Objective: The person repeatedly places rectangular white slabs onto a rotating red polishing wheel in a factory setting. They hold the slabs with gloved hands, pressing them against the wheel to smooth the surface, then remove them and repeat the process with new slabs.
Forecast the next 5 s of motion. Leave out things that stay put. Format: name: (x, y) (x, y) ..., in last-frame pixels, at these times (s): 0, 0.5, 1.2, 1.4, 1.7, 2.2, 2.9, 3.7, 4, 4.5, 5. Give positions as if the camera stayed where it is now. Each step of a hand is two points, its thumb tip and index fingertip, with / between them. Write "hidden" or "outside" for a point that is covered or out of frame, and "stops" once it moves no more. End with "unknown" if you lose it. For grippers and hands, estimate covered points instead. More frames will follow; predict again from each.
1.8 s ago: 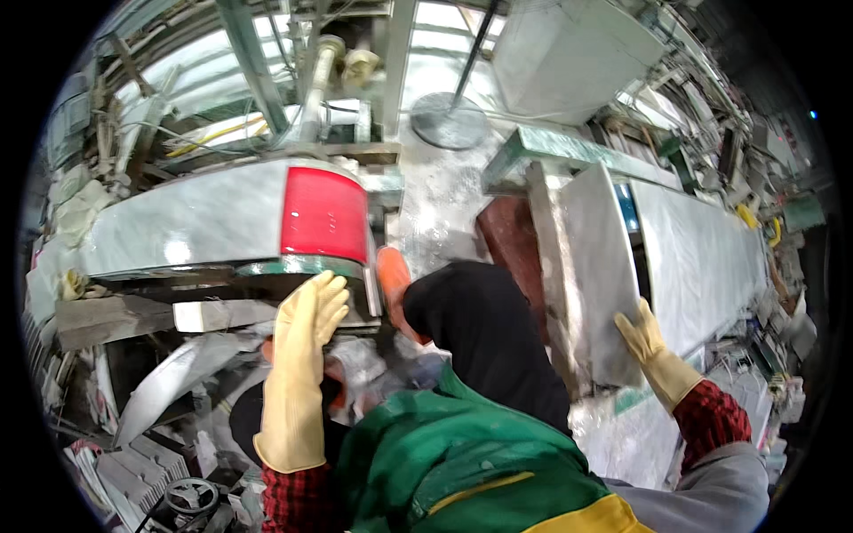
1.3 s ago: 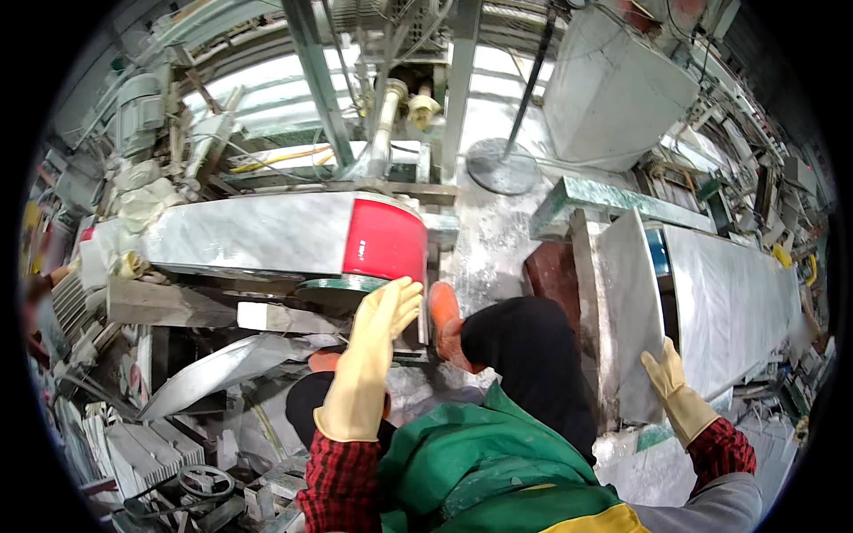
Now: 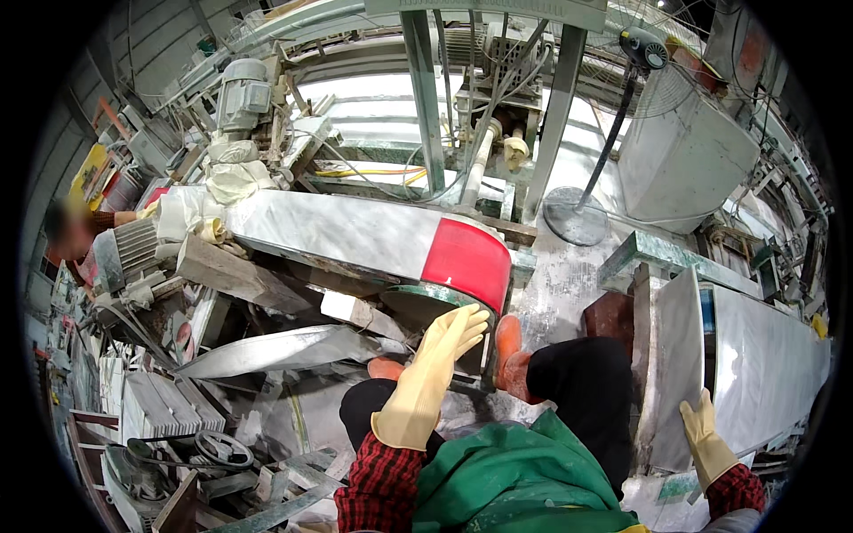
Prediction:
white marble slab: (678, 369) (676, 367) (679, 368) (679, 366) (680, 368) (680, 367) (679, 367) (684, 367) (647, 297) (440, 225) (476, 242)
left hand: (465, 310)/(476, 308) (463, 310)/(476, 308) (467, 308)/(479, 306) (467, 310)/(479, 308) (465, 309)/(479, 309) (467, 310)/(480, 309) (466, 308)/(480, 309) (488, 300)/(499, 299) (517, 288)/(521, 279) (432, 236)/(464, 224) (451, 247)/(468, 253)
right hand: (685, 404)/(696, 387) (685, 404)/(698, 385) (686, 405)/(701, 385) (685, 404)/(701, 384) (685, 404)/(701, 383) (686, 404)/(699, 385) (687, 403)/(698, 384) (697, 400)/(699, 394) (694, 353)/(696, 346) (545, 206)/(533, 169) (607, 268)/(607, 254)

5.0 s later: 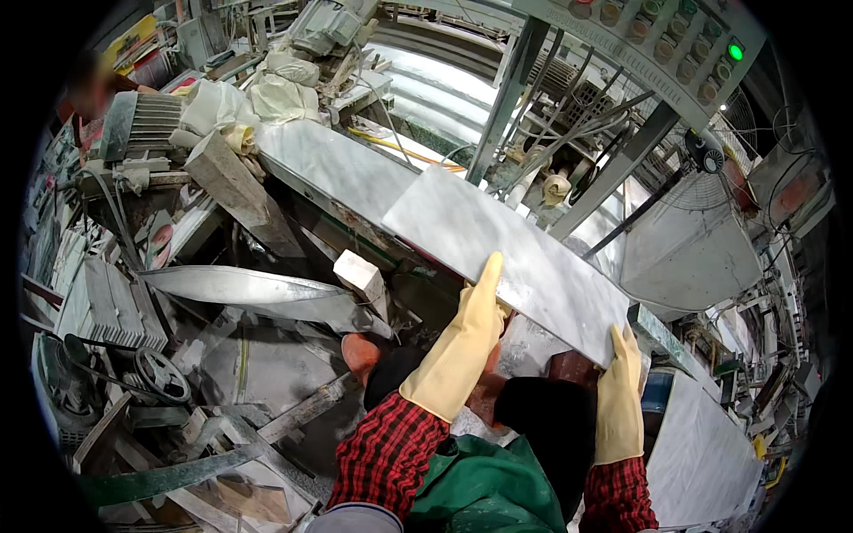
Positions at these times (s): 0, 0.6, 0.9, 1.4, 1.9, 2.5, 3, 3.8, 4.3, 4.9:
white marble slab: (513, 260) (514, 266) (512, 270) (509, 272) (499, 267) (491, 260) (481, 258) (473, 254) (468, 250) (463, 241)
left hand: (497, 256)/(504, 267) (493, 266)/(489, 269) (497, 278)/(501, 272) (518, 321)/(519, 327) (527, 322)/(533, 326) (522, 318)/(522, 323) (530, 327)/(532, 332) (544, 338)/(548, 339) (537, 330)/(539, 336) (534, 328)/(534, 331)
right hand: (616, 327)/(617, 315) (608, 322)/(614, 310) (596, 320)/(601, 309) (584, 321)/(589, 310) (588, 316)/(588, 307) (586, 325)/(574, 320) (581, 324)/(569, 312) (572, 320)/(562, 310) (575, 318)/(561, 311) (550, 332)/(547, 309)

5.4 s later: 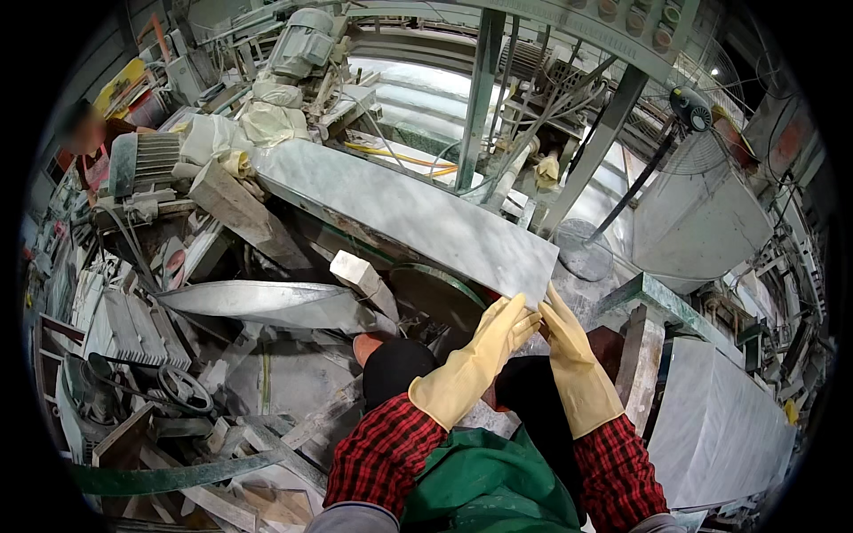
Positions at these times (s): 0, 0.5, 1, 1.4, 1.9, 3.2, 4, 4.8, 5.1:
white marble slab: (433, 227) (426, 224) (426, 222) (444, 224) (436, 221) (403, 205) stops
white marble slab: (682, 420) (682, 420) (682, 420) (682, 420) (670, 412) (660, 406) (656, 404) (650, 408) (650, 408)
left hand: (520, 299)/(525, 300) (512, 293)/(517, 299) (503, 292)/(513, 297) (488, 278)/(497, 284) (484, 280)/(494, 285) (487, 283)/(494, 286) (486, 283)/(489, 283) (487, 277)/(493, 276) (480, 276)/(488, 274)
right hand: (542, 305)/(545, 285) (581, 296)/(570, 284) (577, 304)/(567, 287) (595, 293)/(588, 277) (675, 425)/(689, 420) (647, 445)/(659, 439) stops

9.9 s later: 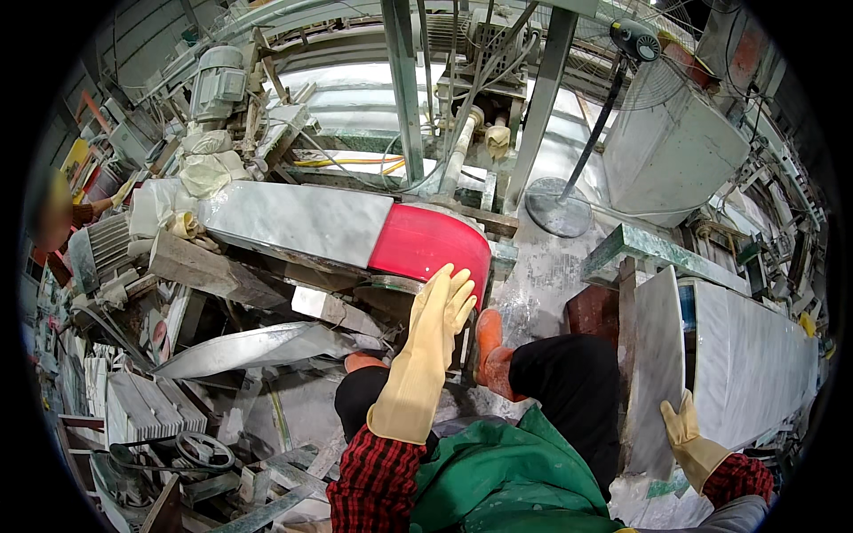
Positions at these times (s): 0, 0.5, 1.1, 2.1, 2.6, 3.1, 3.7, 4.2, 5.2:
white marble slab: (656, 370) (654, 370) (656, 370) (661, 366) (636, 303) (413, 223) (435, 238) (453, 236) (443, 244)
left hand: (442, 275)/(451, 269) (442, 276)/(451, 269) (443, 276)/(451, 269) (443, 269)/(454, 259) (470, 279)/(474, 268) (431, 242)/(452, 241) (430, 247)/(426, 235) (436, 247)/(437, 241) (505, 287)/(511, 292)
right hand: (665, 404)/(672, 390) (665, 404)/(672, 390) (665, 404)/(673, 390) (670, 395)/(683, 390) (667, 356)/(675, 355) (501, 215)/(491, 182) (572, 263)/(570, 251) (574, 260)/(578, 248) (548, 267)/(556, 255)

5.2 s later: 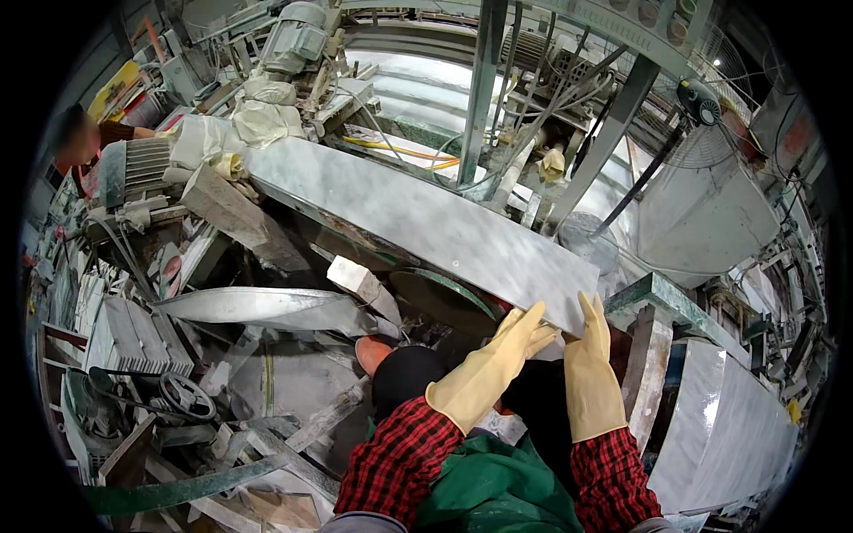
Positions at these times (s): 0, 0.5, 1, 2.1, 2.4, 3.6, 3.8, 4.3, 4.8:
white marble slab: (488, 251) (479, 247) (471, 242) (452, 239) (465, 241) (462, 235) (455, 233) (449, 229) (443, 226)
white marble slab: (688, 424) (688, 424) (688, 424) (688, 424) (688, 424) (676, 412) (672, 410) (664, 408) (654, 407)
left hand: (539, 305)/(542, 312) (536, 307)/(542, 314) (538, 307)/(539, 317) (532, 307)/(537, 315) (531, 308)/(542, 315) (510, 294)/(524, 299) (506, 292)/(521, 297) (501, 287)/(514, 295) (500, 290)/(510, 295)
right hand: (581, 295)/(588, 286) (583, 296)/(581, 289) (579, 301)/(572, 292) (558, 301)/(558, 287) (561, 299)/(563, 283) (663, 445)/(679, 430) (660, 444)/(679, 433) (654, 447)/(669, 437) (651, 448)/(665, 439)

